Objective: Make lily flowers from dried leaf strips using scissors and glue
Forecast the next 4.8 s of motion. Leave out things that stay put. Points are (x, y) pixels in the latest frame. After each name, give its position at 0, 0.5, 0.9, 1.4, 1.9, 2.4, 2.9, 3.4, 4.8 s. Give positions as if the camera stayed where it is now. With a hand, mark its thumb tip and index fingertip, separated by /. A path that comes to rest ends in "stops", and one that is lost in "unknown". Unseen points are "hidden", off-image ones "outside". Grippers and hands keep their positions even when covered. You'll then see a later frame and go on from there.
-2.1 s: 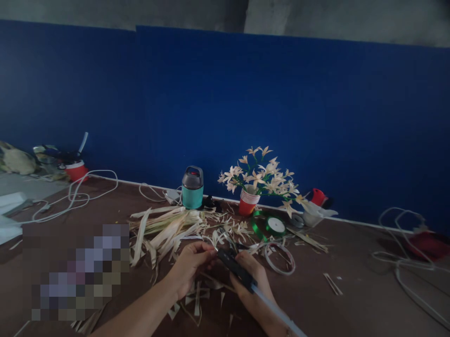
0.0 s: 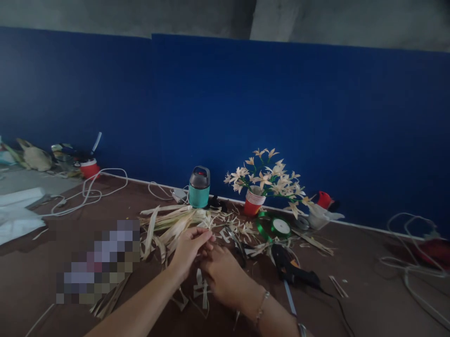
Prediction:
small dried-leaf lily flower: (210, 230) (210, 232) (217, 239) (219, 242) (220, 241) (220, 240) (217, 236) (223, 241) (220, 234)
dried-leaf petal piece: hidden (207, 258) (222, 240) (222, 241) (222, 240) (222, 239) hidden hidden hidden
left hand: (214, 231)/(212, 237) (211, 232)/(208, 233) (221, 242)/(218, 243) (223, 244)/(220, 249) (224, 246)/(221, 250) (224, 247)/(220, 251) (215, 242)/(215, 242) (215, 244)/(217, 246) (223, 246)/(218, 246)
right hand: (205, 275)/(199, 269) (215, 258)/(208, 259) (221, 238)/(225, 240) (222, 236)/(225, 239) (224, 236)/(226, 239) (224, 236)/(226, 239) (221, 242)/(222, 243) (223, 246)/(222, 246) (224, 241)/(225, 237)

